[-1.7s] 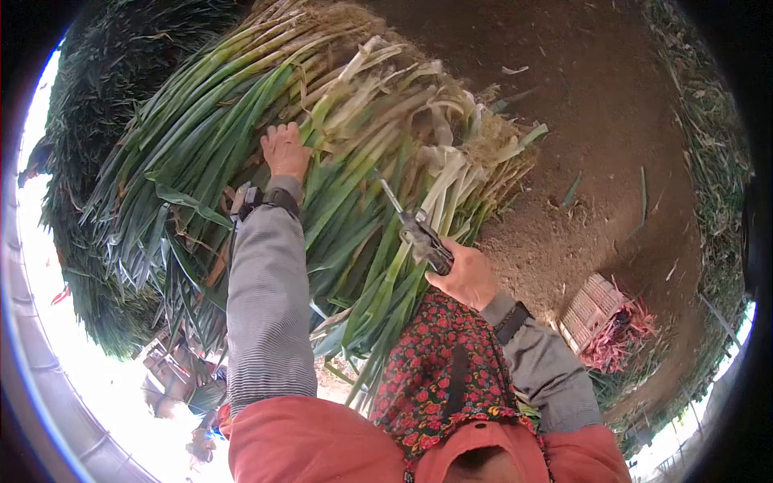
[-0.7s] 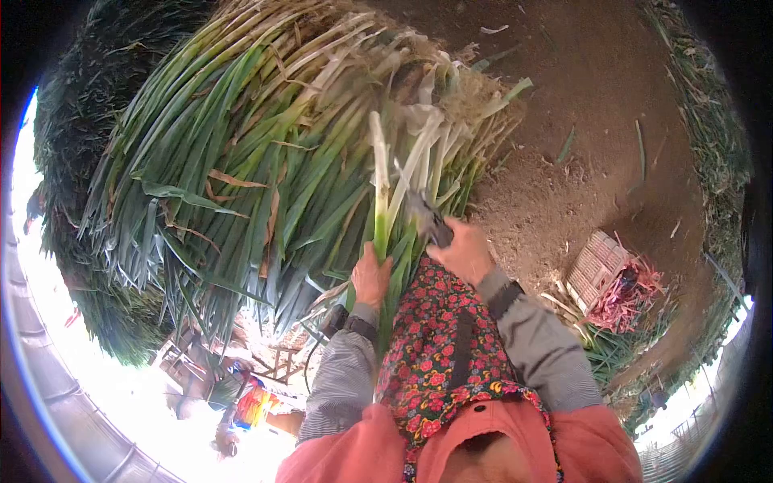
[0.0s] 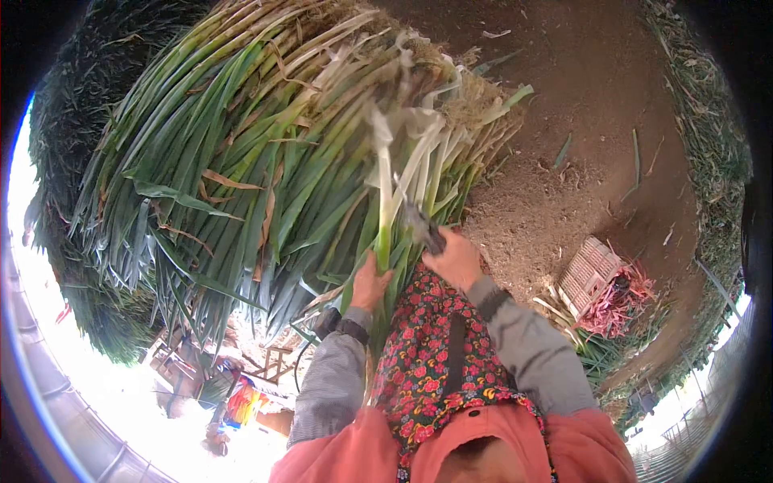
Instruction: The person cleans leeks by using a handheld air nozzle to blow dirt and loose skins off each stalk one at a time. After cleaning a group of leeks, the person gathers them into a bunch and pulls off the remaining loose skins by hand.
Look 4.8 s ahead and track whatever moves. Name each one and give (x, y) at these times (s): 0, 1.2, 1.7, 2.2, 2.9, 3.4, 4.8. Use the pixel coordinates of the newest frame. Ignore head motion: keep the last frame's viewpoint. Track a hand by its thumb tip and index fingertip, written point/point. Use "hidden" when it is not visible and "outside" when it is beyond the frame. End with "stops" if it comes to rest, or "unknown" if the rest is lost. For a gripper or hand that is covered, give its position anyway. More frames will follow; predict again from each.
handheld air nozzle gun: (419, 225) (406, 221) (442, 245) (440, 267) (440, 232) (434, 196) (406, 219)
leek: (384, 239) (397, 222) hidden hidden hidden hidden hidden
leek: hidden (299, 143) (388, 218) (394, 226) (407, 254) (400, 255) (371, 213)
left hand: (393, 272)/(376, 254) (285, 164)/(280, 153) (402, 231)/(381, 225) (397, 261)/(380, 236) (404, 291)/(396, 260) (394, 294)/(391, 261) (283, 157)/(276, 142)
right hand: (428, 253)/(437, 232) (421, 253)/(427, 230) (442, 274)/(453, 252) (444, 298)/(452, 281) (444, 266)/(453, 247) (435, 235)/(443, 219) (413, 258)/(422, 229)

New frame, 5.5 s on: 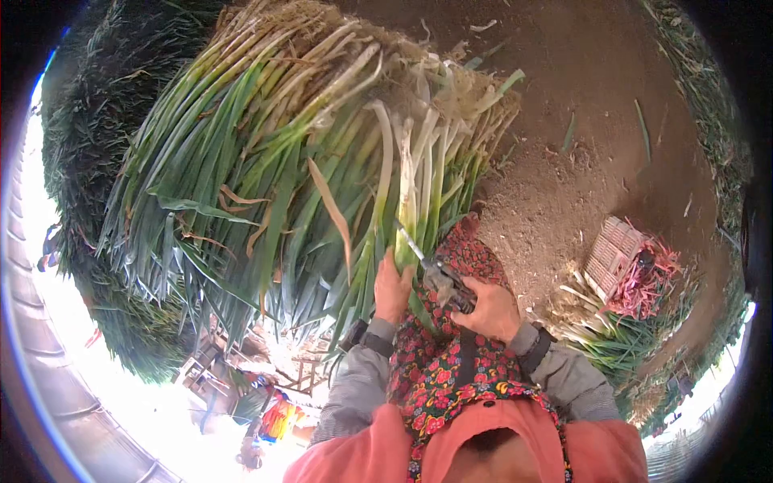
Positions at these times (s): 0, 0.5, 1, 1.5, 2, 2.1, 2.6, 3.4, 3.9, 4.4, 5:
handheld air nozzle gun: (443, 283) (444, 235) (437, 220) (430, 201) (410, 221) (411, 209) (406, 241) (428, 254) (429, 253) (424, 209) (416, 177)
leek: (406, 235) (393, 230) (397, 244) (394, 255) (392, 215) stops
leek: hidden hidden hidden (297, 125) (297, 125) (297, 125) (317, 171) (380, 201) (384, 198) (384, 200) (384, 217)
left hand: (410, 266)/(389, 246) (395, 251)/(380, 223) (398, 262)/(385, 235) (395, 277)/(388, 251) (311, 186)/(307, 172) (289, 161)/(276, 142) (310, 190)/(302, 177) (369, 210)/(369, 219) (372, 212)/(368, 217) (374, 214)/(368, 224) (368, 243)/(371, 241)
right hand: (455, 313)/(461, 282) (447, 270)/(455, 247) (444, 250)/(451, 235) (436, 228)/(446, 213) (426, 252)/(430, 229) (421, 238)/(426, 217) (421, 266)/(423, 238) (436, 283)/(444, 263) (434, 280)/(442, 258) (428, 234)/(436, 219) (420, 210)/(432, 197)

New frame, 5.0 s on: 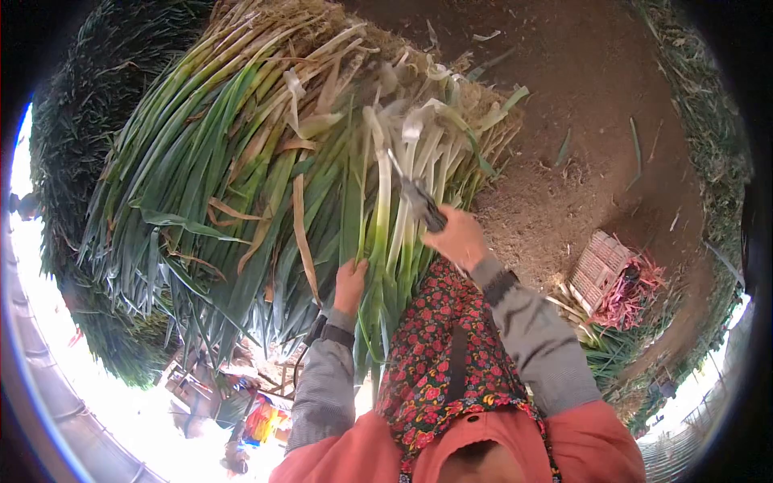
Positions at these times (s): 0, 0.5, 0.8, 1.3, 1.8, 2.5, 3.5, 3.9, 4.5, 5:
handheld air nozzle gun: (420, 203) (412, 225) (400, 213) (431, 242) (411, 241) (455, 309) (411, 239) (398, 216) (494, 257) (426, 271)
leek: (380, 235) (370, 237) (361, 243) (395, 236) hidden hidden hidden hidden hidden hidden
leek: hidden hidden hidden hidden (311, 136) (395, 256) (367, 269) (361, 278) (424, 271) (443, 212)
left hand: (363, 262)/(366, 259) (354, 268)/(359, 262) (354, 273)/(352, 259) (360, 248)/(363, 229) (301, 158)/(290, 146) (395, 270)/(391, 253) (367, 291)/(372, 281) (358, 297)/(367, 289) (405, 287)/(397, 253) (328, 220)/(324, 205)
right hand: (425, 239)/(435, 224) (421, 255)/(428, 238) (409, 247)/(418, 230) (434, 275)/(443, 252) (430, 277)/(433, 243) (460, 343)/(467, 313) (421, 269)/(430, 251) (408, 247)/(418, 228) (476, 294)/(487, 263) (436, 300)/(441, 273)

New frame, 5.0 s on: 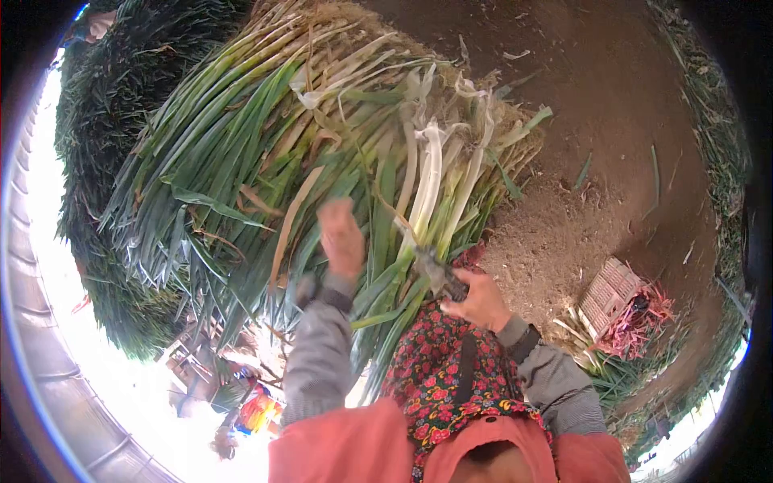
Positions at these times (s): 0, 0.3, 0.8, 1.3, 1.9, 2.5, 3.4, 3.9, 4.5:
handheld air nozzle gun: (438, 273) (430, 231) (456, 246) (435, 244) (425, 280) (412, 221) (412, 245) (411, 220) (406, 307)
pair of leeks: hidden (319, 142) (366, 192) (380, 240) (366, 257) (364, 274) (358, 288) (360, 290) (355, 257)
left hand: (351, 217)/(349, 202) (326, 171)/(317, 148) (365, 224)/(362, 212) (387, 271)/(376, 255) (378, 291)/(365, 270) (378, 319)/(366, 302) (375, 338)/(360, 322) (374, 337)/(362, 323) (348, 294)/(340, 277)
right hand: (446, 302)/(452, 277) (438, 264)/(444, 240) (454, 277)/(464, 251) (437, 276)/(447, 259) (430, 311)/(440, 289) (416, 251)/(426, 236) (413, 277)/(424, 260) (413, 249)/(425, 238) (416, 344)/(420, 316)

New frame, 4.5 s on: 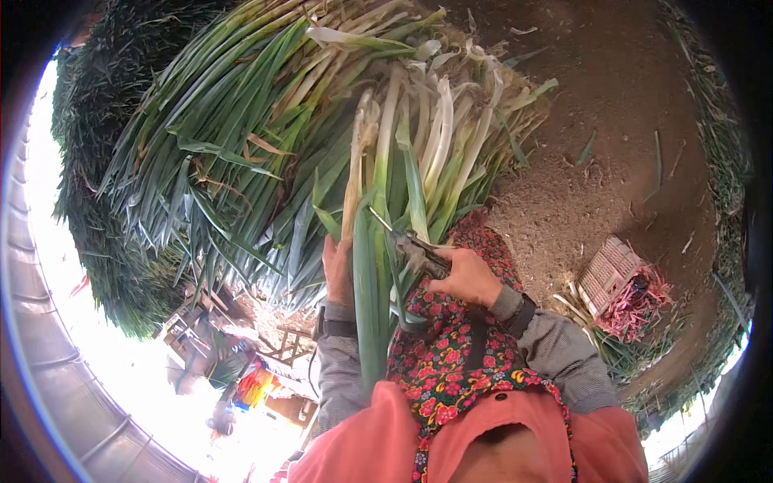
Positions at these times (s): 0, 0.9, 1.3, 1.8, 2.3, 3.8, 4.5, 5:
handheld air nozzle gun: (419, 254) (435, 242) (429, 215) (420, 165) (419, 152) (435, 190) (474, 238) (494, 241)
pair of leeks: (365, 205) (368, 194) (362, 200) (348, 208) (345, 195) hidden hidden hidden
pair of leeks: hidden hidden hidden hidden hidden hidden (436, 186) (460, 182)
left hand: (357, 242)/(348, 227) (364, 233)/(337, 196) (352, 226)/(322, 168) (349, 220)/(342, 204) (347, 208)/(342, 191) (389, 206)/(375, 192) (360, 210)/(399, 209) (397, 182)/(427, 178)
right hand: (430, 291)/(432, 264) (441, 283)/(448, 257) (431, 254)/(440, 239) (421, 195)/(431, 185) (419, 184)/(429, 173) (446, 227)/(451, 210) (485, 286)/(483, 256) (494, 286)/(501, 248)

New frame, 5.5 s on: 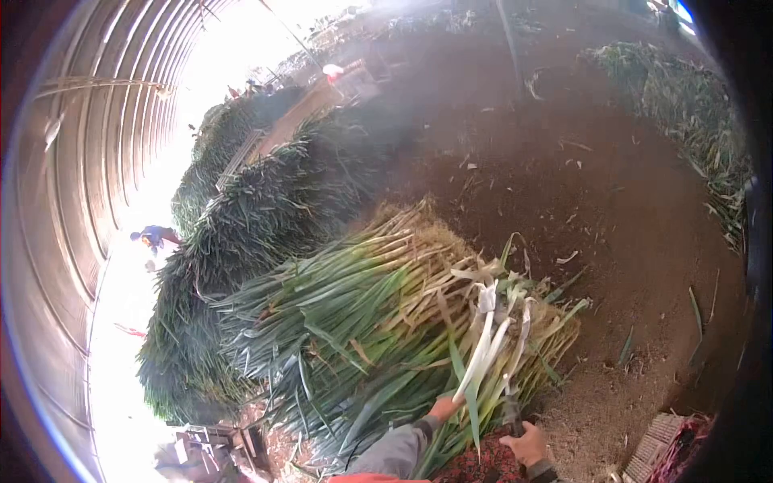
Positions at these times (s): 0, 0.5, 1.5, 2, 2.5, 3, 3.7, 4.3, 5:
handheld air nozzle gun: (512, 411) (501, 412) (515, 415) (494, 419) (487, 384) (484, 393) (465, 427) (474, 392) (462, 407)
pair of leeks: (460, 397) (461, 403) (465, 410) (472, 421) (462, 422) stops
pair of leeks: hidden hidden hidden hidden (425, 355) (429, 356) (424, 422) (436, 419) (436, 419)
left hand: (466, 401)/(460, 400) (468, 411)/(464, 397) (468, 418)/(465, 401) (471, 435)/(467, 424) (420, 368)/(416, 353) (420, 368)/(421, 351) (425, 436)/(426, 437) (424, 432)/(432, 431) (428, 433)/(435, 437)
right hand: (500, 440)/(515, 430) (496, 430)/(513, 420) (503, 435)/(518, 425) (491, 437)/(506, 423) (483, 404)/(491, 398) (480, 411)/(489, 404) (462, 446)/(473, 436) (471, 409)/(480, 403) (461, 423)/(474, 411)

